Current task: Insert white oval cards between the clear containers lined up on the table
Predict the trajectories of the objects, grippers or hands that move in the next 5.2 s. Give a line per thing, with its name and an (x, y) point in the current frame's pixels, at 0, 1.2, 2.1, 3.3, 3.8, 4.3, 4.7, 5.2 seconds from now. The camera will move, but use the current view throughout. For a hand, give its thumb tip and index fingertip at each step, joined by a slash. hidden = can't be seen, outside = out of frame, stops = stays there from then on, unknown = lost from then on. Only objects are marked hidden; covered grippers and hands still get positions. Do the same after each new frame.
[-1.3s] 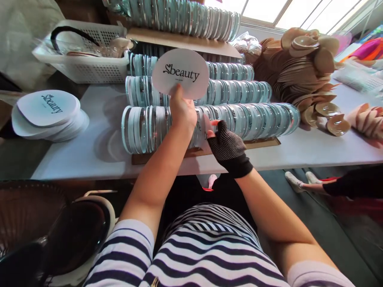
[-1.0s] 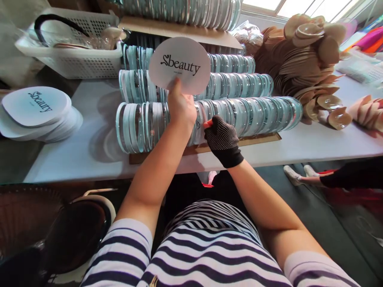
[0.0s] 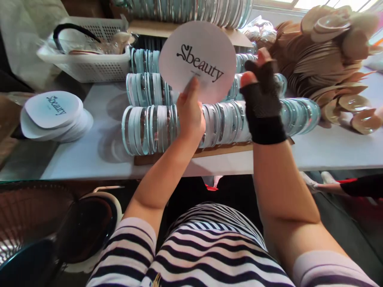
white oval printed card: (197, 62) (187, 128) hidden hidden hidden hidden hidden hidden
white oval printed card: hidden hidden hidden (102, 81) (172, 111) (175, 131) (176, 135) (187, 116)
left hand: (195, 80)/(192, 64) (182, 116)/(186, 110) (85, 77)/(52, 59) (110, 89)/(38, 35) (153, 121)/(153, 128) (170, 158)/(173, 123) (170, 157)/(178, 123) (155, 131)/(141, 110)
right hand: (237, 82)/(227, 83) (192, 131)/(191, 130) (186, 145)/(186, 148) (159, 143)/(152, 108) (195, 105)/(188, 110) (189, 113)/(178, 110) (182, 119)/(170, 119) (204, 108)/(202, 114)

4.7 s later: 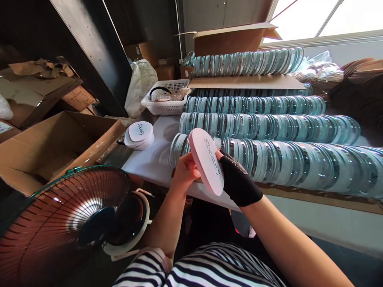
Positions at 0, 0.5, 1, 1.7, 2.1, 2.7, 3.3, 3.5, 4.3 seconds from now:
white oval printed card: (207, 161) (219, 149) (223, 160) (230, 180) (216, 165) (214, 163) (210, 167) hidden hidden
white oval printed card: hidden (193, 148) (160, 114) (186, 128) (186, 128) (187, 127) (187, 128) (188, 128) (192, 128)
left hand: (200, 174)/(210, 153) (193, 155)/(188, 140) (165, 128)/(161, 123) (191, 151)/(190, 132) (193, 150)/(192, 132) (194, 151)/(195, 133) (196, 151)/(196, 133) (197, 151)/(196, 134) (190, 145)/(182, 126)
right hand: (214, 151)/(205, 148) (233, 145)/(232, 149) unknown

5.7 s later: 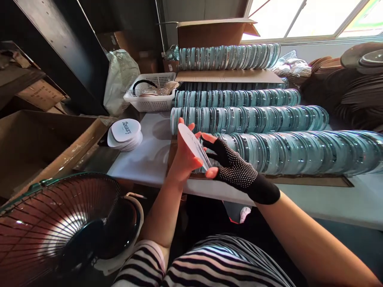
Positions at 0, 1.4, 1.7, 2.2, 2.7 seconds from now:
white oval printed card: (193, 147) (225, 149) (205, 172) (192, 157) (189, 154)
left hand: (198, 160)/(181, 118) (177, 141)/(177, 131) (183, 146)/(183, 135) (184, 144)/(184, 134) (184, 142)/(184, 133)
right hand: (207, 174)/(203, 134) (241, 153)/(240, 128) (212, 178)/(210, 151) (190, 159)/(198, 147) (190, 156)/(194, 158)

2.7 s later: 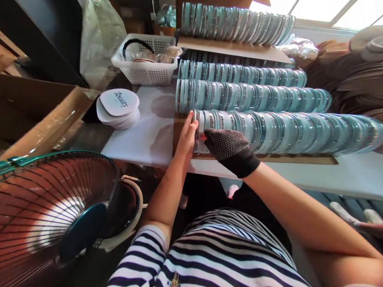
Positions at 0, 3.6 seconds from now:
brown cardboard sheet: (263, 158) (251, 141)
left hand: (196, 119)/(193, 110) (182, 125)/(162, 114)
right hand: (204, 135)/(205, 138) (311, 131)/(309, 124)

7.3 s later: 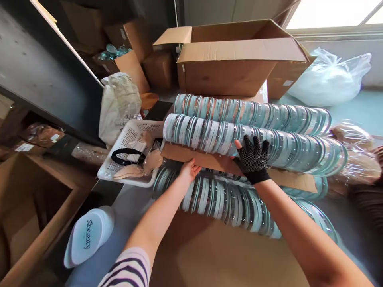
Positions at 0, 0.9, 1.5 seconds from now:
long row of clear containers: (251, 143) (230, 135) (235, 131)
left hand: (195, 159)/(194, 160) (173, 142)/(157, 128) (178, 132)/(172, 126)
right hand: (232, 156)/(235, 142) (262, 147)/(281, 133) (311, 145)/(323, 144)

